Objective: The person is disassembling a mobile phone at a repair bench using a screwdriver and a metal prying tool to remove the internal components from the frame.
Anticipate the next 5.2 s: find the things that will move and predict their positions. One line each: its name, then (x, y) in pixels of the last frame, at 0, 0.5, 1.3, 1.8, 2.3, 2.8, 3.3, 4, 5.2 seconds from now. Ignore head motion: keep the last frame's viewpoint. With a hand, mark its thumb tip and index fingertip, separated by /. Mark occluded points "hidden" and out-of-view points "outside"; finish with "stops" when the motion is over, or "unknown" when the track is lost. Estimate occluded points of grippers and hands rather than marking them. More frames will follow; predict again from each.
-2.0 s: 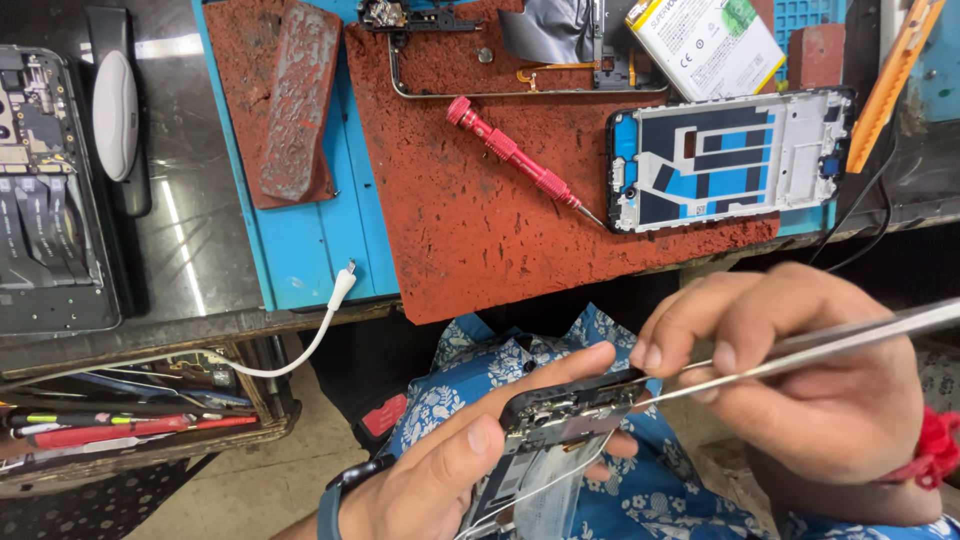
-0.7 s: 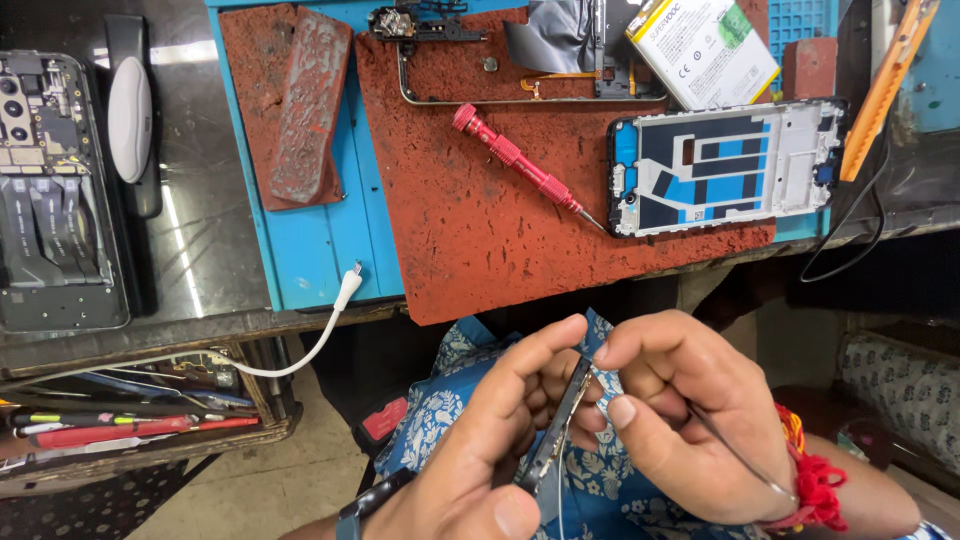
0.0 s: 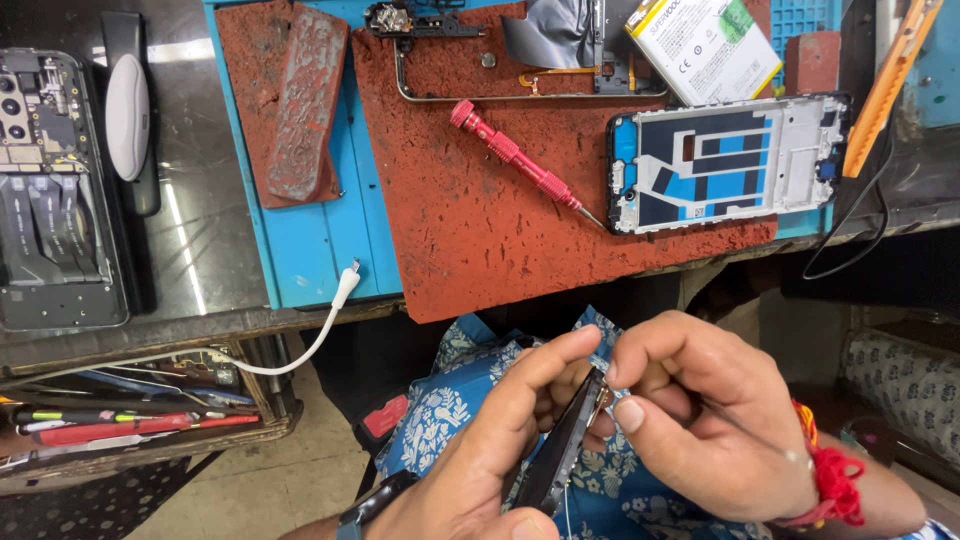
opened phone chassis with clear plastic film: (552, 457) (543, 451) (519, 450) (523, 445) (525, 449) (521, 454) (515, 462) (528, 444) (514, 462)
long metal tweezers: (724, 400) (715, 353) (701, 317) (584, 456) (607, 464) (622, 491) (639, 499) (656, 524) (816, 365)
phone motherboard with white antenna wire: (588, 408) (577, 414) (552, 401) (547, 376) (547, 380) (555, 392) (547, 405) (547, 430) (553, 448)
left hand: (533, 527)/(588, 335) (502, 463)/(588, 322) (475, 398)/(578, 312) (473, 348)/(576, 303) (481, 342)/(585, 316) (477, 356)/(588, 327) (468, 371)/(598, 335) (474, 466)/(603, 354) (446, 484)/(611, 385)
right hand: (628, 410)/(619, 379) (617, 393)/(624, 378) (610, 374)/(612, 338) (553, 430)/(554, 330) (571, 421)/(574, 335) (572, 423)/(581, 345) (563, 431)/(584, 369) (586, 435)/(592, 416) (820, 386)/(786, 368)

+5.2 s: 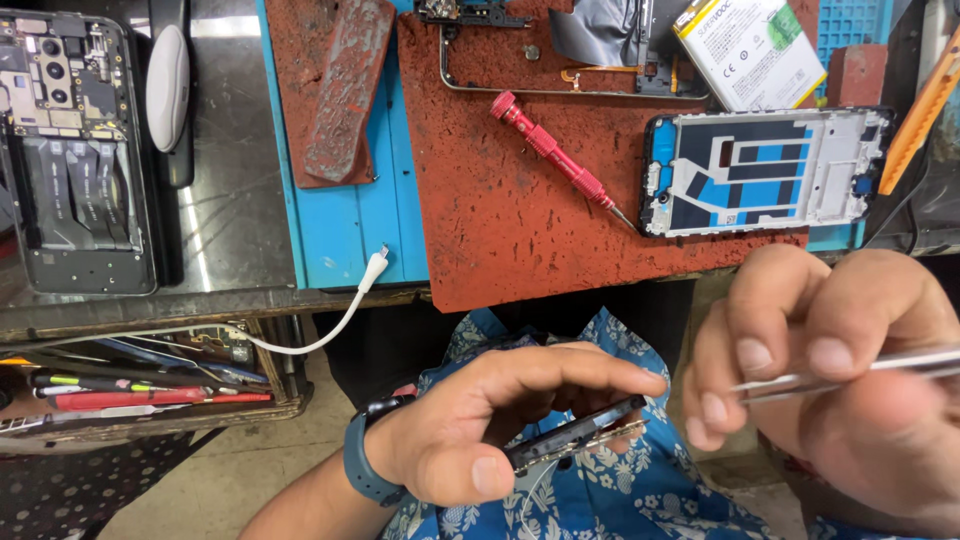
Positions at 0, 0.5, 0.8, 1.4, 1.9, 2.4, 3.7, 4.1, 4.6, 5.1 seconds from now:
opened phone chassis with clear plastic film: (552, 450) (534, 430) (533, 437) (533, 436) (535, 437) (540, 436) (556, 435) (560, 396) (540, 420) (543, 425)
long metal tweezers: (870, 372) (830, 393) (782, 358) (769, 354) (770, 353) (774, 364) (777, 389) (887, 360) (694, 465) (708, 481)
phone motherboard with white antenna wire: (593, 438) (575, 406) (576, 409) (582, 413) (586, 414) (591, 419) (602, 423) (598, 376) (573, 363) (578, 368)
left hand: (494, 465)/(646, 382) (493, 394)/(629, 360) (503, 378)/(629, 355) (519, 380)/(622, 382) (523, 380)/(622, 383) (526, 396)/(629, 387) (534, 407)/(637, 382) (521, 424)/(616, 324) (510, 322)/(610, 292) (516, 332)/(612, 300)
right hand: (874, 393)/(836, 373) (729, 402)/(785, 365) (689, 388)/(720, 343) (673, 379)/(720, 331) (683, 383)/(721, 336) (690, 392)/(733, 345) (690, 403)/(729, 371) (797, 369)/(831, 365) (577, 431)/(685, 404) (578, 418)/(680, 400)

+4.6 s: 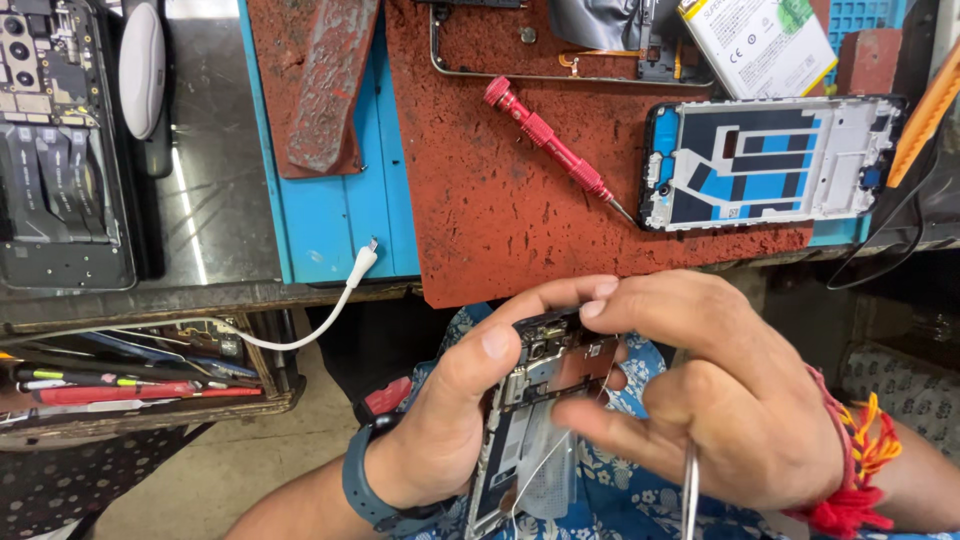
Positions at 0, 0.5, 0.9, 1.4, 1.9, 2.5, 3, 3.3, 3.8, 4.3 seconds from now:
opened phone chassis with clear plastic film: (533, 423) (535, 428) (533, 425) (532, 427) (531, 430) (532, 432) (542, 447) stops
long metal tweezers: (691, 472) (705, 490) (707, 489) (712, 480) (712, 478) (694, 479) (699, 464) (705, 463) (705, 455) (718, 453)
phone motherboard with white antenna wire: (567, 364) (573, 370) (568, 368) (571, 366) (570, 371) (568, 370) (560, 387) (564, 394) stops
left hand: (501, 323)/(607, 289) (508, 332)/(609, 297) (502, 332)/(610, 298) (496, 324)/(614, 302) (496, 315)/(619, 307) (507, 320)/(616, 306) (542, 328)/(631, 322) (550, 330)/(632, 324) (559, 325)/(641, 352) (553, 335)/(639, 350)
right hand: (570, 434)/(684, 409) (572, 421)/(678, 406) (566, 416)/(657, 398) (569, 414)/(664, 404) (569, 419)/(674, 403) (562, 417)/(675, 410) (584, 402)/(600, 375) (596, 402)/(591, 356) (608, 411)/(598, 364) (606, 420)/(601, 377)

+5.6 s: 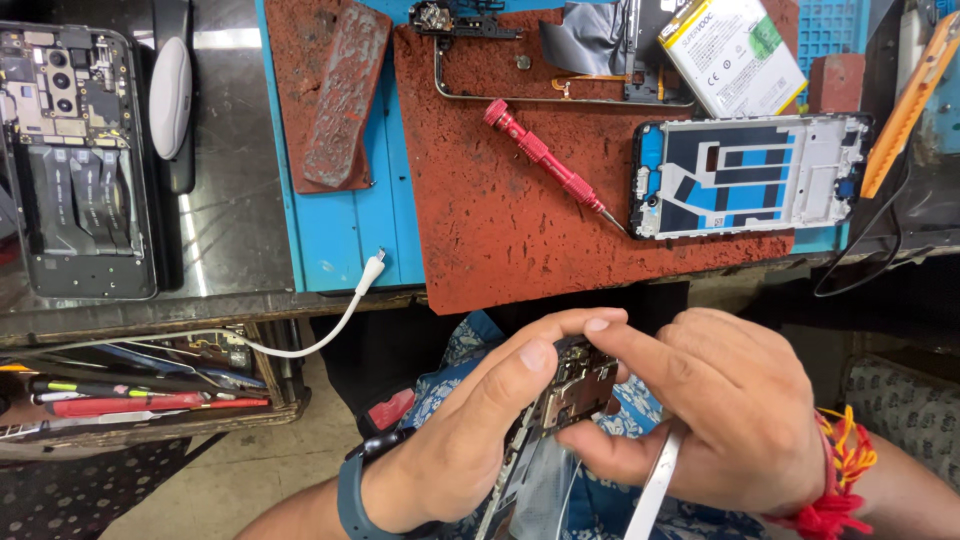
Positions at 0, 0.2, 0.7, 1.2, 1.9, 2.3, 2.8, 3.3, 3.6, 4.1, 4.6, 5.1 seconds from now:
opened phone chassis with clear plastic film: (537, 457) (533, 459) (531, 448) (532, 448) (525, 483) (516, 489) (520, 502) (419, 467) (309, 485) (425, 513) (512, 473) (533, 476)
long metal tweezers: (662, 472) (655, 479) (699, 496) (803, 429) (819, 265) (802, 264) (834, 260) (676, 388) (561, 375) (622, 394) (826, 407) (787, 359)
phone motherboard with white antenna wire: (581, 390) (583, 395) (590, 374) (624, 319) (639, 348) (639, 358) (655, 347) (615, 240) (542, 251) (525, 259) stops
left hand: (536, 346)/(612, 324) (534, 346)/(613, 328) (511, 314)/(612, 317) (514, 321)/(621, 333) (543, 353)/(622, 427) (543, 369)/(616, 436) (554, 419)/(639, 421) (354, 325)/(515, 309) (182, 356)/(399, 299) (353, 382)/(519, 336) (472, 321)/(600, 333) (491, 310)/(617, 327)
right hand: (570, 420)/(604, 325) (571, 427)/(604, 328) (608, 407)/(627, 359) (680, 318)/(687, 298) (658, 299)/(646, 325) (655, 307)/(638, 331) (674, 295)/(656, 317) (638, 260)/(662, 240) (536, 289)/(545, 264) (577, 311)/(591, 280) (710, 341)/(663, 333) (799, 315)/(683, 340)

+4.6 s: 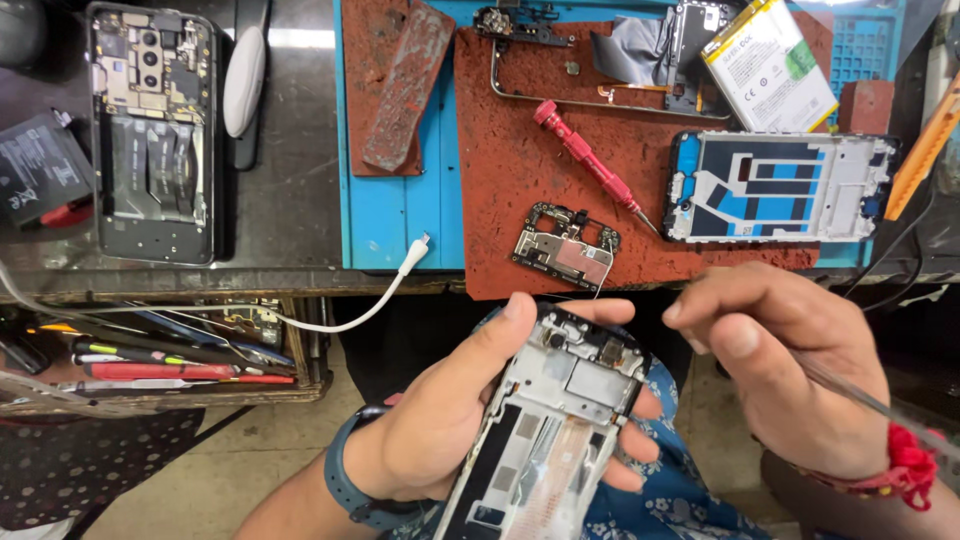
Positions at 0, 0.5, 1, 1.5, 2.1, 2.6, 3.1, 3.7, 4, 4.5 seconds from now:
opened phone chassis with clear plastic film: (543, 435) (562, 439) (562, 395) (578, 422) (567, 445) (582, 455) (569, 456) (569, 457) (562, 442) (429, 413)
long metal tweezers: (847, 390) (814, 338) (765, 404) (748, 408) (829, 429) (751, 448) (728, 465) (776, 435) (776, 404) (870, 380)
left hand: (516, 290)/(632, 314) (534, 281)/(649, 309) (467, 278)/(591, 239) (455, 278)/(566, 257) (495, 296)/(594, 334) (530, 324)/(625, 355) (537, 321)/(628, 355) (546, 321)/(652, 338) (530, 308)/(636, 320) (364, 262)/(496, 272)
right hand: (739, 324)/(691, 320) (829, 295)/(713, 322) (703, 387)/(643, 389) (697, 421)/(630, 438) (757, 436)/(803, 405) (634, 423)/(683, 396) (634, 448)/(688, 406) (688, 434)/(730, 406) (720, 416)/(749, 377) (760, 320)/(737, 305)

